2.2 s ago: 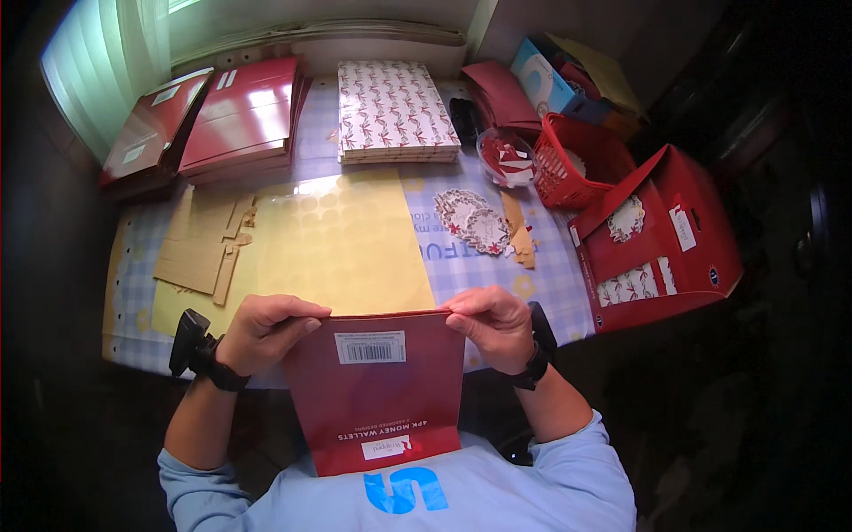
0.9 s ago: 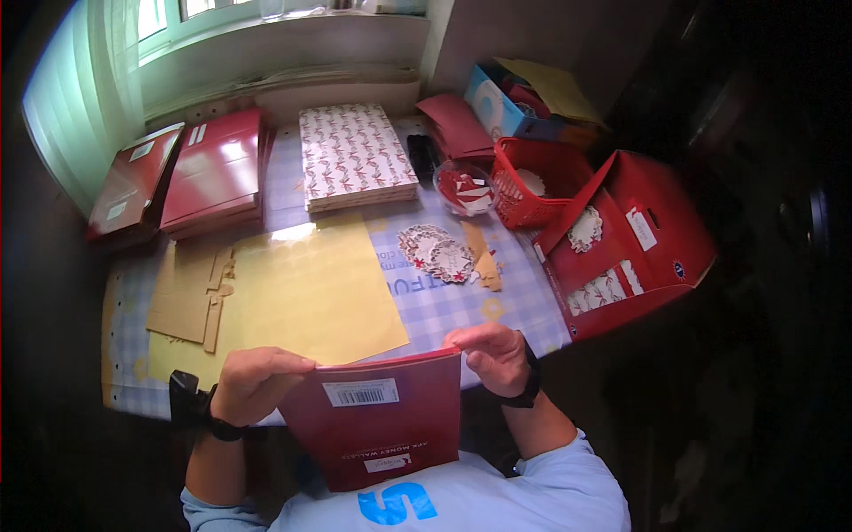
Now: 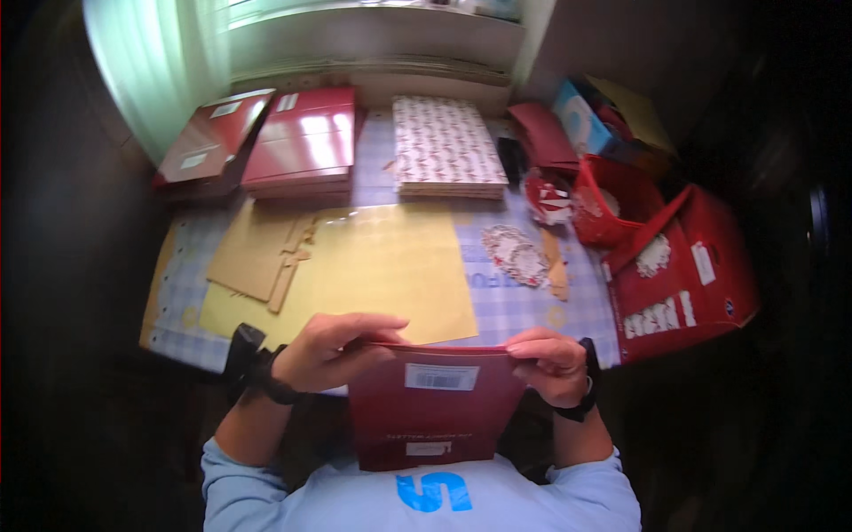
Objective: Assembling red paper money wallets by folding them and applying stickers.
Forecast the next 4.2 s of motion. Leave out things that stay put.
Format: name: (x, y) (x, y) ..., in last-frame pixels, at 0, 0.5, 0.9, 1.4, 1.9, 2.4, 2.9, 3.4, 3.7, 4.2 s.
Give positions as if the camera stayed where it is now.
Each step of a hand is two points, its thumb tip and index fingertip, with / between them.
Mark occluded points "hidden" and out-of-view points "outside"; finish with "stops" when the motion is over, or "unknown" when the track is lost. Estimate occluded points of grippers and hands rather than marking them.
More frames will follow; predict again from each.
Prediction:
red money wallet box with two windows: (434, 404) (438, 394) (435, 400) (431, 406) (400, 279) (400, 299) (401, 298) (401, 299) (409, 302) (444, 461)
left hand: (386, 359)/(400, 323) (380, 366)/(390, 322) (369, 359)/(376, 341) (382, 385)/(402, 368) (361, 388)/(382, 376) (389, 382)/(385, 360) (387, 380)/(378, 365) (369, 382)/(374, 367) (355, 379)/(374, 371) (343, 399)/(358, 386)
right hand: (519, 371)/(514, 354) (528, 349)/(527, 336) (502, 356)/(504, 344) (507, 384)/(517, 371) (492, 349)/(491, 348) (449, 371)/(444, 356) (456, 370)/(443, 357) (457, 369)/(442, 356) (474, 356)/(461, 348) (521, 400)/(521, 379)

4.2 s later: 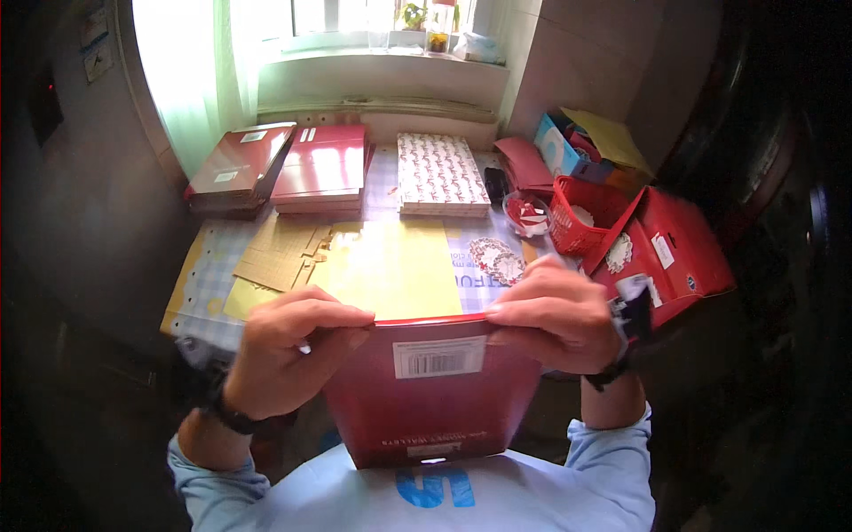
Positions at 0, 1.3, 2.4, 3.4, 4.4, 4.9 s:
red money wallet box with two windows: (431, 390) (412, 389) stops
left hand: (352, 336)/(365, 319) (394, 342)/(407, 333) stops
right hand: (494, 341)/(489, 316) (445, 320)/(443, 315) (420, 295)/(426, 291) (423, 298)/(428, 298) (426, 298)/(427, 295) (422, 305)/(424, 301)

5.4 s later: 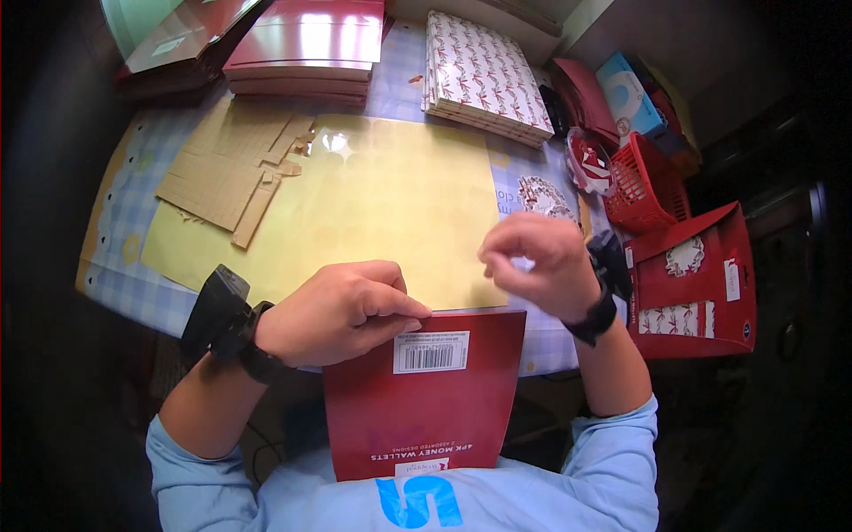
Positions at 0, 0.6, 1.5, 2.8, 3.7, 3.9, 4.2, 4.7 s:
red money wallet box with two windows: (421, 395) (420, 398) (419, 399) (648, 422) (583, 375) (553, 320) (441, 316) (440, 305)
small clear round sticker: (485, 269) (447, 317) (441, 319) hidden hidden hidden hidden hidden
left hand: (408, 328)/(425, 318) (410, 326)/(422, 318) (407, 328)/(428, 317) (562, 484)/(647, 441) (469, 382)/(524, 383) (406, 379)/(438, 379) (299, 331)/(294, 299) (331, 331)/(308, 274)
right hand: (489, 261)/(490, 257) (479, 343)/(463, 318) (467, 350)/(457, 337) (647, 425)/(672, 404) (609, 414)/(634, 414) (535, 411)/(540, 408) (428, 407)/(414, 393) (514, 324)/(518, 304)

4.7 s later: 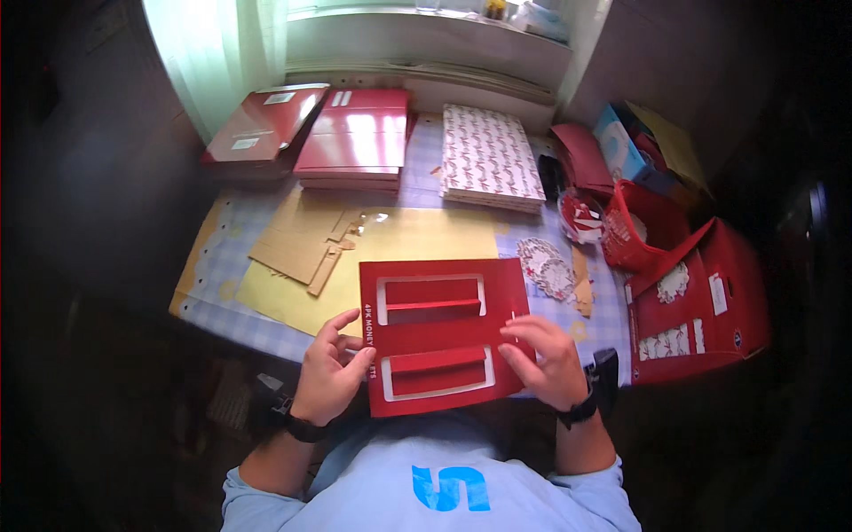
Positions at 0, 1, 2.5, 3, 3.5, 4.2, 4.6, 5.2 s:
left hand: (370, 352)/(356, 315) (417, 358)/(416, 292) (417, 355)/(423, 306) (403, 358)/(412, 305) (402, 359)/(408, 309) (412, 327)/(403, 315) (416, 368)/(419, 310) (409, 365)/(421, 313)
right hand: (503, 348)/(506, 333) (493, 305)/(490, 271) (494, 308)/(501, 276) (444, 349)/(442, 302) (438, 351)/(452, 324) (425, 340)/(453, 321) (425, 346)/(445, 313) (444, 369)/(435, 321)

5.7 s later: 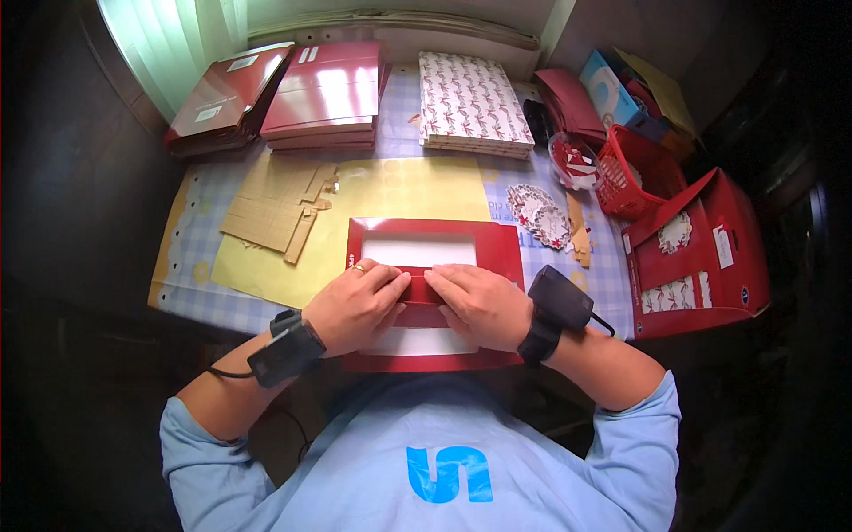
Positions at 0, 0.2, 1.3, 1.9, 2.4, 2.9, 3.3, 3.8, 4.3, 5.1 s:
left hand: (397, 312)/(407, 276) (396, 315)/(407, 281) (411, 326)/(409, 276) (409, 327)/(409, 277) (412, 327)/(412, 277) (412, 324)/(416, 273) (416, 330)/(419, 275) (417, 328)/(422, 277) (413, 317)/(418, 281) (387, 303)/(408, 268)
right hand: (443, 317)/(428, 277) (444, 318)/(434, 283) (469, 304)/(449, 281) (504, 301)/(502, 274) (487, 287)/(472, 272) (490, 287)/(473, 267) (501, 278)/(470, 269) (486, 291)/(468, 270) (485, 312)/(493, 253) (446, 301)/(427, 261)

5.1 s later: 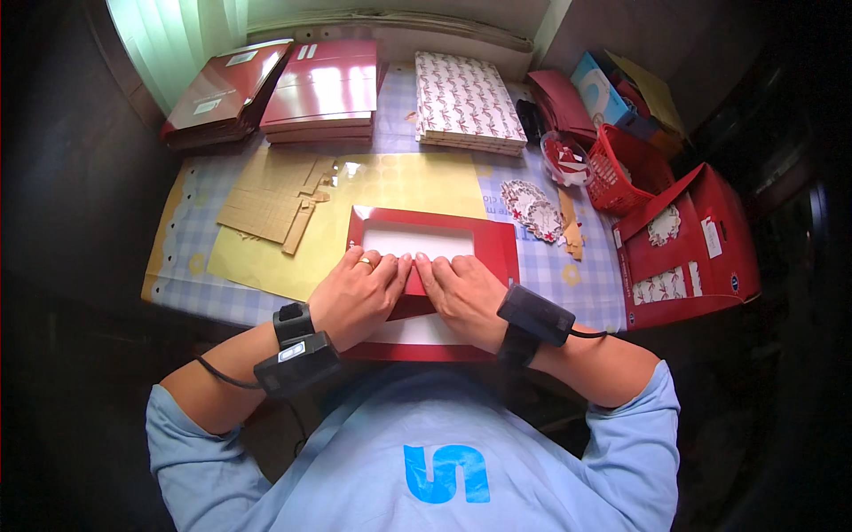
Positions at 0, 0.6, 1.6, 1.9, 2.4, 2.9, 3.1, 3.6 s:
red money wallet box with two windows: (430, 283) (431, 285) (427, 284) (429, 279) (424, 254) stops
left hand: (384, 294)/(404, 259) (384, 317)/(402, 263) (389, 328)/(380, 259) (389, 318)/(381, 251) (390, 284)/(393, 233) unknown
right hand: (442, 292)/(424, 252) (435, 309)/(423, 258) (417, 325)/(418, 259) (433, 306)/(418, 257) (425, 280)/(404, 245) (416, 302)/(400, 251) (431, 283)/(415, 235) (444, 120)/(460, 116)

